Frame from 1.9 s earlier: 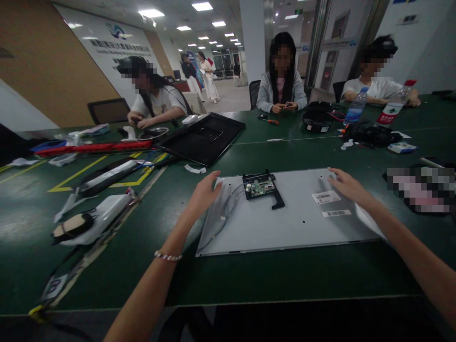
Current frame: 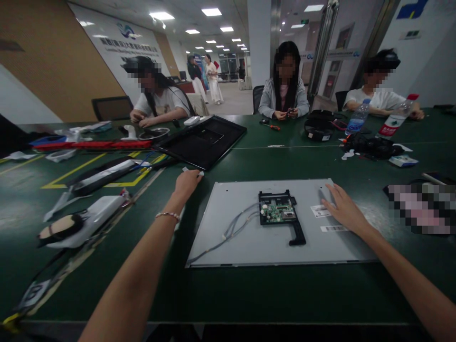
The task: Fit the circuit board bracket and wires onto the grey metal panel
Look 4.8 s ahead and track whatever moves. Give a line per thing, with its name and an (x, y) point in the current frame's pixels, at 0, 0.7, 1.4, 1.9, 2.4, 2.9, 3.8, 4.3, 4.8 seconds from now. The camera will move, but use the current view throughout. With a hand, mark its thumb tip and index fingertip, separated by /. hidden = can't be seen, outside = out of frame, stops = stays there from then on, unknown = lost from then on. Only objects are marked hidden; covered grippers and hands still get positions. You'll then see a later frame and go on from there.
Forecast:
long white tape strip: (187, 170) (220, 182) (233, 197) stops
short white tape strip: (201, 174) (220, 186) (241, 198) (241, 198) (241, 198) (240, 199) hidden hidden (285, 193)
left hand: (203, 176)/(200, 180) (228, 192)/(228, 195) (220, 187)/(217, 180) (226, 197)/(220, 184) (233, 197)/(234, 185) (242, 206)/(244, 202) (277, 192)/(277, 194) (281, 196)/(282, 199) (285, 196)/(285, 198)
right hand: (324, 201)/(326, 185) (325, 200)/(325, 185) (325, 200)/(324, 186) (325, 202)/(324, 186) (291, 222)/(285, 190) (291, 225)/(286, 189) stops

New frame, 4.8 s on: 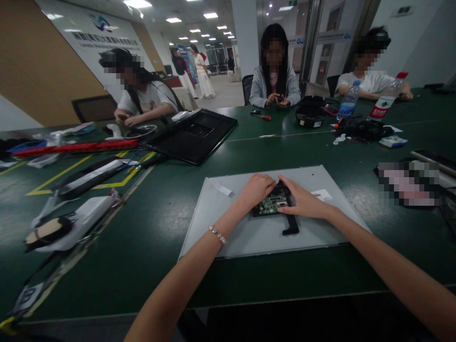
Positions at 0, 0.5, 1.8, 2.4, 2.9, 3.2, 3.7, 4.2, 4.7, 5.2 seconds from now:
grey metal panel: (271, 211) (271, 211) (271, 211) (271, 211) (271, 211) (271, 211) (271, 211) (275, 210) (265, 210) (230, 209)
long white tape strip: (224, 190) (228, 192) (231, 218) (231, 218) (232, 219) (233, 224) (235, 225) (225, 234) stops
short white tape strip: (275, 181) (269, 189) stops
left hand: (276, 185)/(275, 187) (233, 173)/(236, 168) (228, 206)/(232, 205) (230, 210)/(235, 207) (227, 210)/(232, 212) (236, 218)/(233, 211) (238, 220)/(233, 209) (229, 215)/(222, 202) (201, 242)/(188, 227) (197, 243)/(188, 229)
right hand: (280, 210)/(278, 175) (280, 210)/(278, 176) (260, 234)/(246, 209) (246, 245)/(236, 233) (246, 245)/(237, 233) (246, 249)/(238, 235) (267, 236)/(257, 218) (332, 212)/(323, 192) (318, 212)/(305, 195) (280, 211)/(272, 196)

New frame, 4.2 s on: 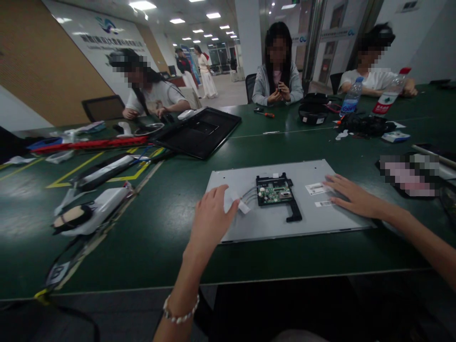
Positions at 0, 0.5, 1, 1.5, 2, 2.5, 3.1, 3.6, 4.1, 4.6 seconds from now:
grey metal panel: (278, 200) (268, 199) (235, 198) (218, 197) (202, 196) stops
black circuit board bracket with wires: (274, 192) (274, 192) (274, 192) (274, 192) (274, 192) (197, 186) (189, 179) stops
long white tape strip: (242, 206) (242, 206) (242, 206) (242, 206) (242, 206) (242, 206) (242, 206) (201, 192) (169, 181) (161, 158)
left hand: (236, 200)/(229, 189) (210, 224)/(198, 212) (207, 225)/(198, 213) (207, 225)/(201, 215) (207, 225)/(199, 213) (213, 210)/(203, 192) (203, 190)/(191, 177) (183, 193)/(176, 182) (174, 191)/(167, 189) (154, 168)/(155, 167)
right hand: (333, 201)/(324, 183) (319, 201)/(307, 186) (283, 199)/(275, 187) unknown

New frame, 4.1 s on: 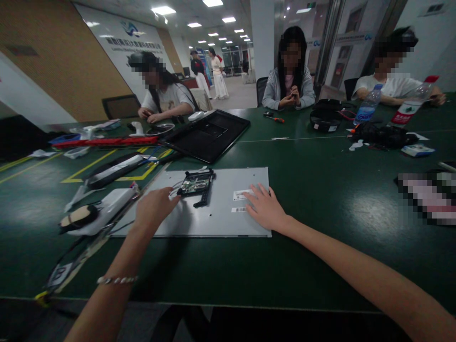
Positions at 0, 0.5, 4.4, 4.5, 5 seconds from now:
grey metal panel: (205, 201) (205, 201) (282, 214) (283, 216) (283, 210)
long white tape strip: (173, 194) (165, 170) (193, 164) stops
left hand: (179, 196)/(172, 192) (161, 172)/(162, 170) unknown
right hand: (246, 206)/(244, 194) (245, 206)/(243, 193) (330, 185)/(332, 172) (330, 188)/(333, 175) (328, 189)/(329, 178)

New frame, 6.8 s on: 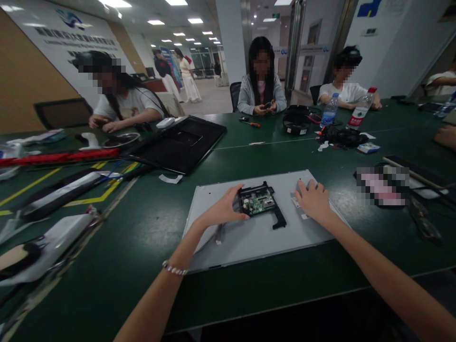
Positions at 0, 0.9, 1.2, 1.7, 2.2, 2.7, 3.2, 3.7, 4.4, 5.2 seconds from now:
black circuit board bracket with wires: (258, 201) (262, 210) stops
long white tape strip: (167, 179) (167, 179) (167, 179) (164, 178) (179, 183) (199, 188) (213, 189) (231, 190) (231, 190) (234, 193)
short white tape strip: (179, 178) (179, 178) (179, 178) (178, 180) hidden hidden hidden hidden hidden (263, 193)
left hand: (246, 217)/(244, 184) (252, 230)/(250, 191) (245, 225)/(246, 190) (182, 183)/(181, 176) (182, 181)/(184, 180) (209, 199)/(213, 196) (229, 188)/(233, 188) (251, 186)/(252, 186) (262, 194)/(264, 196) (229, 185)/(224, 180)
right hand: (297, 192)/(301, 182) (273, 217)/(267, 189) (274, 221)/(267, 192) (274, 219)/(267, 191) (273, 219)/(267, 190) (274, 219)/(267, 191) (274, 218)/(270, 185) (275, 219)/(270, 187) (274, 219)/(270, 187) (277, 204)/(270, 189)

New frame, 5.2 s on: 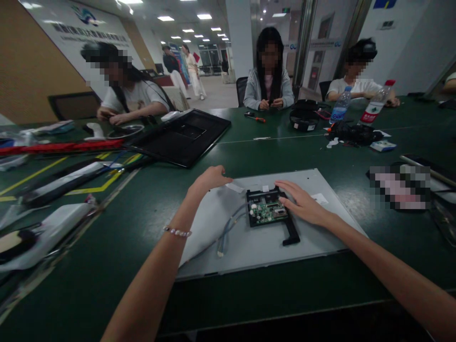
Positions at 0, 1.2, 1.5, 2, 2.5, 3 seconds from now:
long white tape strip: (234, 187) (229, 226) (227, 225) (226, 227) (227, 228) (229, 230)
left hand: (230, 180)/(225, 174) (226, 214)/(231, 213) (222, 218)/(229, 215) (221, 219)/(228, 216) (230, 226)/(228, 222) (235, 232)/(229, 221)
right hand: (281, 201)/(273, 185) (264, 227)/(253, 207) (246, 250)/(232, 231) (243, 254)/(232, 242) (243, 261)/(233, 245) (247, 265)/(238, 250)

